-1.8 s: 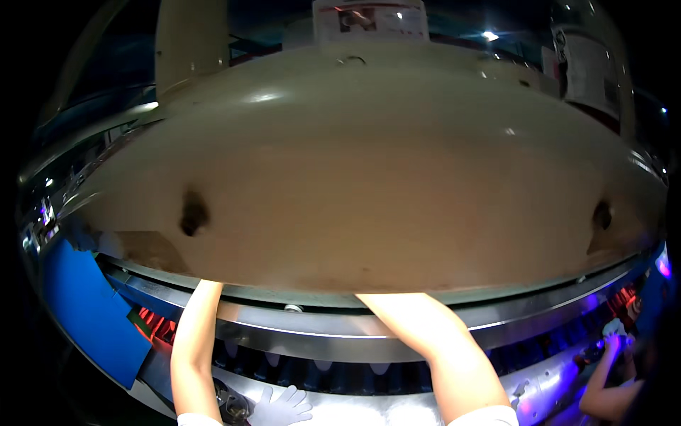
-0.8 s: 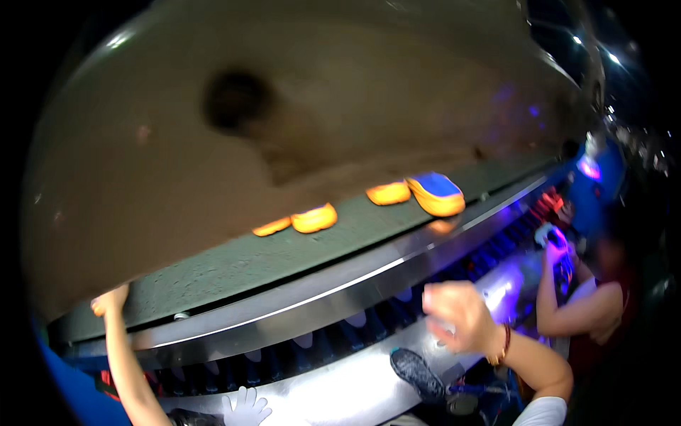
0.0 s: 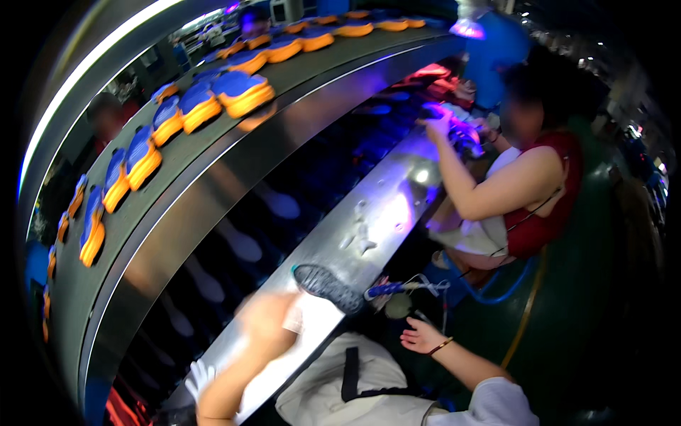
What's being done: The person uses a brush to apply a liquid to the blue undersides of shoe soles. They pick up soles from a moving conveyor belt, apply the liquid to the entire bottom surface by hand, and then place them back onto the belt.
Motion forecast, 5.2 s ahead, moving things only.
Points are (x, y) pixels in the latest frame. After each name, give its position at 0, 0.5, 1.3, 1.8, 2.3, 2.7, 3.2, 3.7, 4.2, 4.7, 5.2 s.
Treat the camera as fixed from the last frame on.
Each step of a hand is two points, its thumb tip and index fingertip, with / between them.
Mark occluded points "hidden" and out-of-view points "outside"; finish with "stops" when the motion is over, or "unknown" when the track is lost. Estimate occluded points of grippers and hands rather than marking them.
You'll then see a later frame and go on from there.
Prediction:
black-handled brush with feed tube: hidden hidden hidden hidden hidden (443, 288) (459, 295) (465, 295) (441, 310) (341, 296) (345, 283)
worn black sole with teal tip: (328, 288) (328, 288) (328, 288) (328, 288) (328, 288) (328, 288) (328, 288) (336, 286) (386, 314) (320, 286) (325, 283)
round olive-green cup lid: (398, 307) (399, 303) (378, 310) (365, 309) (379, 308) (397, 300) (407, 287) (408, 282) stops
left hand: (297, 311)/(298, 297) (406, 319)/(400, 291) (388, 315)/(367, 298) (376, 304)/(373, 304) (376, 300)/(377, 301) (407, 311)/(385, 300) (419, 309)/(400, 296) (340, 323)/(339, 322) (360, 346)/(354, 343) (320, 314)/(321, 316) (342, 315)/(314, 305)
right hand: (405, 319)/(403, 326) (420, 308)/(418, 317) (388, 306)/(393, 300) (399, 304)/(402, 300) (402, 305)/(400, 301) (437, 289)/(435, 284) (455, 295)/(453, 289) (459, 295)/(458, 288) (430, 312)/(427, 302) (328, 290)/(323, 284) (336, 292)/(335, 289)

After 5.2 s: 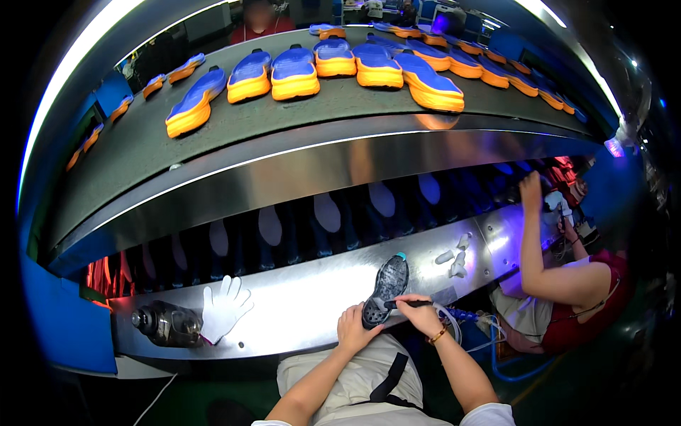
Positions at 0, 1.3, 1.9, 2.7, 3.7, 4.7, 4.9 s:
blue and orange shoe sole: (196, 103) (196, 103) (189, 95) (295, 312) (330, 288) (356, 292) (342, 284)
black-handled brush with feed tube: (406, 304) (423, 301) (424, 270) (412, 277) (392, 328) (409, 314) (410, 307)
worn black sole with teal tip: (385, 291) (391, 289) (404, 282) stops
left hand: (380, 326)/(363, 303) (385, 325)/(368, 306) (195, 116)/(182, 110) (279, 320)/(318, 307) (291, 288)/(338, 276) (304, 296)/(368, 278) (291, 297)/(360, 270)
right hand: (395, 306)/(394, 302) (424, 295)/(422, 295) (433, 274)/(428, 266) (421, 278)/(414, 270) (379, 332)/(374, 322) (402, 321)/(394, 312) (404, 323)/(397, 311)

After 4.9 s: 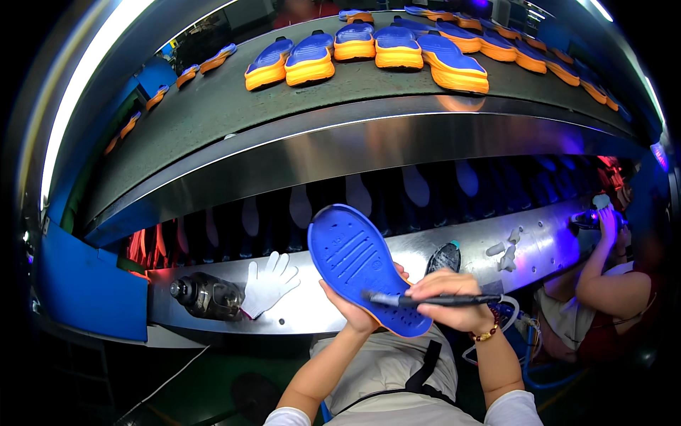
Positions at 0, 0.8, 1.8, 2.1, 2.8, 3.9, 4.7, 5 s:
blue and orange shoe sole: (364, 271) (335, 250) (416, 308) (404, 299) (373, 278) (360, 265) (398, 220) (430, 238)
black-handled brush with feed tube: (428, 300) (441, 301) (473, 335) (476, 325) (450, 304) (463, 328) (460, 325) (468, 350)
left hand: (313, 279)/(384, 258) (288, 261)/(354, 228) (396, 295)/(414, 300) (368, 286)/(392, 291) (332, 260)/(385, 255) (305, 250)/(368, 228) (350, 261)/(387, 231) (381, 254)/(417, 246)
right hand: (420, 317)/(414, 303) (438, 313)/(431, 300) (462, 343)/(450, 335) (461, 331)/(453, 321) (445, 310)/(440, 299) (450, 339)/(444, 327) (454, 331)/(449, 318) (458, 355)/(451, 346)

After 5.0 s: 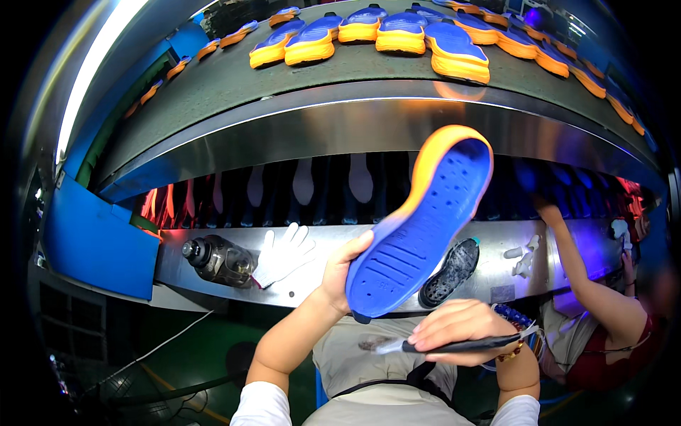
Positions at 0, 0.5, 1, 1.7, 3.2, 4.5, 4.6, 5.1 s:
blue and orange shoe sole: (421, 224) (425, 295) (433, 276) (187, 164) (133, 116) stops
blue and orange shoe sole: (276, 44) (276, 44) (276, 44) (276, 44) (365, 260) (401, 262) (396, 255) (375, 237)
black-handled brush with feed tube: (442, 345) (459, 336) (463, 295) (498, 280) (472, 271) (463, 307) (470, 292) (481, 313)
left hand: (370, 232)/(410, 232) (406, 272)/(419, 289) (390, 262)/(416, 270) (143, 212)/(172, 176) (323, 260)/(369, 251) (343, 256)/(420, 244) (335, 255)/(419, 242) (313, 239)/(395, 217)
right hand: (432, 348)/(425, 336) (460, 336)/(441, 331) (461, 302)/(453, 287) (502, 279)/(499, 269) (467, 273)/(462, 261) (448, 315)/(443, 303) (455, 304)/(451, 290) (465, 320)/(462, 307)

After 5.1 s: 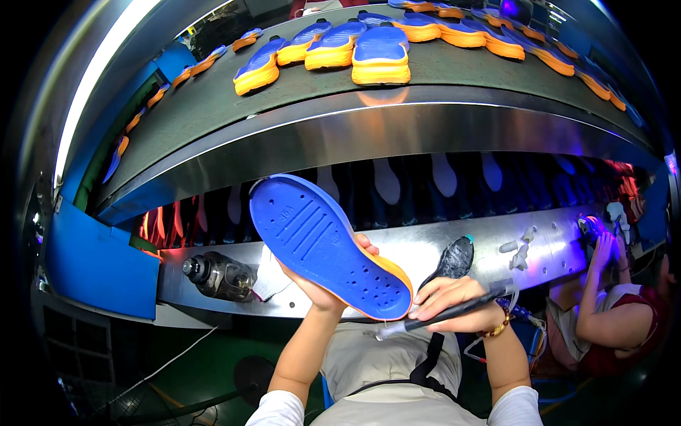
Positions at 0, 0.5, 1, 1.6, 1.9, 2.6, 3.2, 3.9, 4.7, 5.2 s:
blue and orange shoe sole: (328, 247) (393, 217) (424, 287) (397, 282) (378, 266) (372, 256) (385, 213) (411, 195) (447, 284) (427, 262)
black-handled brush with feed tube: (442, 314) (438, 319) (454, 323) (464, 300) (453, 280) (449, 330) (448, 291) (463, 300) (487, 310) (493, 226)
left hand: (276, 253)/(347, 227) (339, 265)/(384, 244) (391, 283)/(413, 285) (338, 261)/(355, 248) (336, 244)/(389, 237) (318, 239)/(376, 220) (345, 255)/(387, 223) (358, 227)/(397, 211) (425, 267)/(434, 281) (394, 260)/(423, 263)
right hand: (427, 321)/(420, 309) (428, 332)/(419, 318) (449, 333)/(436, 324) (458, 311)/(453, 300) (445, 290)/(442, 276) (437, 330)/(431, 319) (449, 307)/(444, 291) (451, 318)/(445, 305) (484, 315)/(467, 309) (478, 236)/(474, 228)

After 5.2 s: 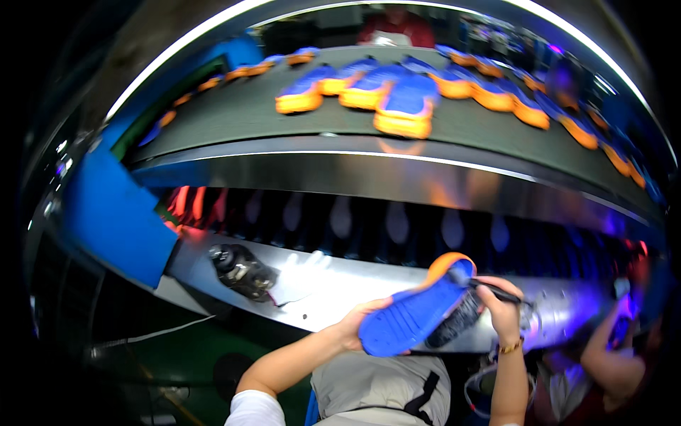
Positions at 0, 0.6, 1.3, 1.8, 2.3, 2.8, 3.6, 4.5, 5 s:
blue and orange shoe sole: (417, 307) (154, 121) (154, 121) (154, 121) hidden hidden hidden hidden hidden
black-handled brush with feed tube: (490, 288) (492, 298) (495, 277) (521, 293) (544, 321) (539, 321) (541, 325) (549, 338) (551, 343)
left hand: (390, 298)/(417, 307) (183, 145)/(204, 122) (391, 407)/(424, 390) (322, 297)/(328, 284) (326, 285)/(331, 270) (340, 274)/(345, 258) (356, 271)/(360, 255) (340, 286)/(348, 269) (331, 292)/(337, 274)
right hand: (473, 294)/(471, 286) (498, 297)/(493, 287) (503, 293)/(494, 281) (525, 294)/(520, 284) (544, 319)/(541, 307) (540, 317)/(532, 307) (542, 322)/(536, 312) (550, 338)/(545, 328) (561, 346)/(557, 335)

